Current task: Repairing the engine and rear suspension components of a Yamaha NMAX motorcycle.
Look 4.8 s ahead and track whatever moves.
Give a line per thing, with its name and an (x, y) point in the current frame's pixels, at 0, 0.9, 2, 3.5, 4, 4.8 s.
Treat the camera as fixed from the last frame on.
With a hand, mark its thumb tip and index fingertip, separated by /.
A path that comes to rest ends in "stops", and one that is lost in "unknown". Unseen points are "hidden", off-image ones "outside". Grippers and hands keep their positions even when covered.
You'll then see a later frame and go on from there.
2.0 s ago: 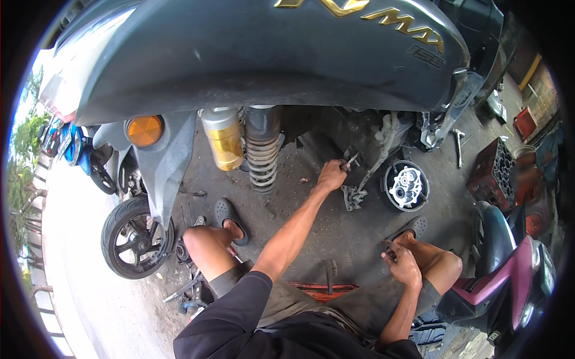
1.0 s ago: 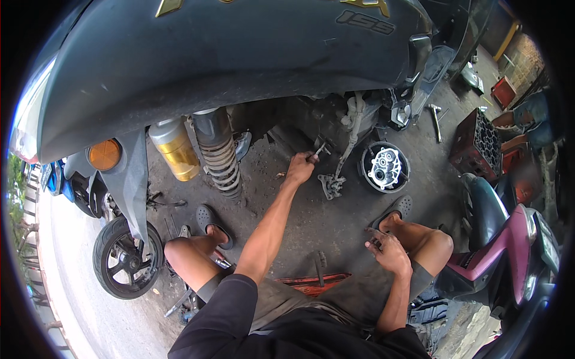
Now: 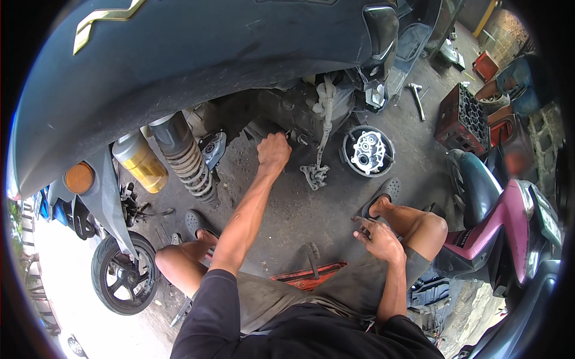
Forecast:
thin metal hand tool: (287, 136) (301, 140) (317, 191) hidden (299, 126) (299, 130)
small dark ring-shaped part: (365, 232) (366, 233) (355, 220) (273, 216) (271, 219) (281, 234)
left hand: (284, 141)/(281, 143) (291, 139)/(288, 141) (315, 170)/(323, 173) (281, 220)/(280, 214) (279, 224)/(277, 216) (283, 240)/(283, 228)
right hand: (358, 235)/(358, 220) (358, 233)/(358, 219) (346, 219)/(350, 205) (327, 152)/(331, 150) (301, 136)/(303, 138) (299, 136)/(299, 141)

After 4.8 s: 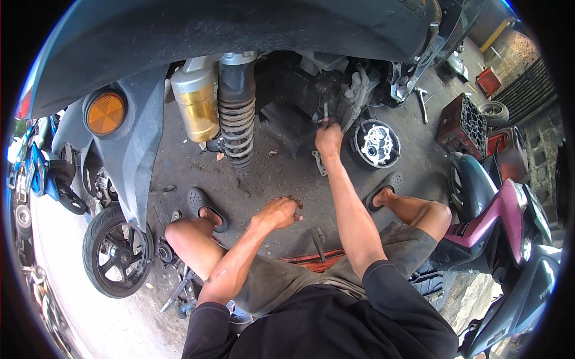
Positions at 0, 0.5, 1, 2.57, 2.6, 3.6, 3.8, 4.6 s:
thin metal hand tool: (326, 112) (323, 110) (328, 108) (300, 80) (296, 79) (285, 92) (284, 91) (277, 109)
small dark ring-shaped part: (297, 212) (301, 209) (303, 205) (289, 208) (288, 207) (292, 206) (288, 207) (273, 199)
left hand: (300, 218)/(300, 206) (302, 215)/(303, 202) (301, 213)/(302, 199) (295, 214)/(294, 201) (294, 214)/(294, 201) (297, 213)/(296, 201) (295, 214)/(294, 201) (275, 202)/(271, 203)
right hand: (326, 118)/(324, 123) (329, 117)/(333, 120) (329, 114)/(332, 120) (287, 88)/(285, 89) (286, 87)/(284, 88) (281, 105)/(285, 104) (285, 104)/(286, 102) (275, 117)/(278, 119)

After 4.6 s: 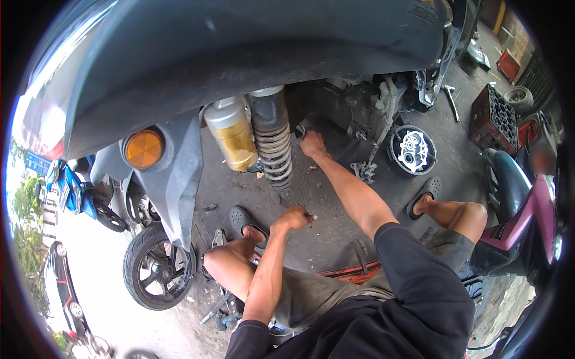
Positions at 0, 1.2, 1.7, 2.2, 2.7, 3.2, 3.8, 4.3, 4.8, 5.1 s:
thin metal hand tool: (304, 131) (350, 241) (333, 237) stops
air blow gun with green hose: hidden hidden (296, 207) (335, 193) (350, 185) (313, 161) (312, 136) (327, 131) (358, 149) (358, 141)
left hand: (312, 220)/(309, 221) (254, 152)/(263, 151) (288, 192)/(290, 195) (320, 184)/(325, 187) (321, 184)/(323, 184) (298, 196)/(302, 200) (315, 233)/(311, 221) stops
right hand: (303, 136)/(307, 137) (361, 239)/(363, 229) (341, 242)/(341, 229) (334, 193)/(332, 188) (352, 173)/(350, 170) (310, 147)/(304, 151) (302, 130)/(310, 135) (320, 123)/(328, 127) (351, 134)/(348, 142) (343, 128)/(343, 138)

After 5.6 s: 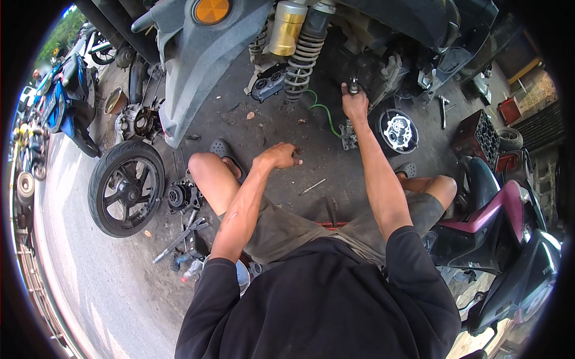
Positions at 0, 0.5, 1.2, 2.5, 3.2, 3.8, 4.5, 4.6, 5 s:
air blow gun with green hose: (353, 92) (342, 93) (360, 108) (323, 103) (341, 129) (339, 129) (327, 109) (334, 103) (300, 100)
right hand: (344, 83)/(352, 87) (335, 89)/(344, 92) (348, 104)/(352, 109) (317, 102)/(326, 106) (346, 115)/(342, 117) (343, 113)/(339, 117) (318, 100)/(318, 107) (325, 99)/(327, 105) (296, 97)/(302, 98)

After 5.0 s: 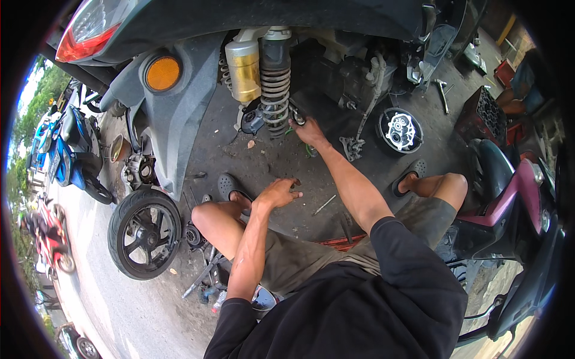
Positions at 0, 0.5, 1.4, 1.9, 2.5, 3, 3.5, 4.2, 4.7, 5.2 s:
air blow gun with green hose: (299, 120) (309, 116) (279, 137) (289, 138) (298, 132) (327, 122) (346, 118) (361, 98) (363, 90) (381, 146)
small dark ring-shaped part: (296, 189) (301, 186) (302, 186) (302, 186) (303, 187) (301, 187) (304, 187) (303, 188) (307, 186) (303, 189)
right hand: (294, 119)/(301, 117) (301, 114)/(305, 119) (277, 145)/(275, 135) (282, 146)/(284, 139) (286, 135)/(291, 133) (320, 116)/(321, 124) (337, 112)/(343, 115) (353, 90)/(359, 95) (353, 84)/(361, 89) (380, 134)/(376, 135)

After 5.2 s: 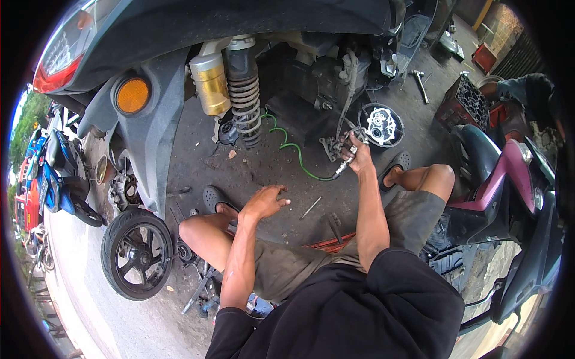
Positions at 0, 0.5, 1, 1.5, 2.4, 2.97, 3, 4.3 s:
air blow gun with green hose: (356, 144) (362, 138) (351, 135) (338, 126) (354, 148) (343, 128) (344, 127) (354, 130)
small dark ring-shaped part: (282, 197) (277, 201) (273, 204) (284, 190) (320, 135) (278, 182) (279, 182) hidden
left hand: (288, 202)/(286, 189) (284, 208)/(280, 198) (281, 210)/(277, 202) (289, 195)/(287, 183) (332, 141)/(326, 132) (285, 186)/(286, 182) (285, 187)/(287, 183) (352, 118)/(357, 114)
right hand: (354, 132)/(349, 133) (361, 125)/(355, 126) (346, 125)/(342, 129) (329, 122)/(331, 129) (343, 140)/(341, 144) (336, 121)/(337, 127) (338, 121)/(339, 127) (347, 130)/(350, 130)

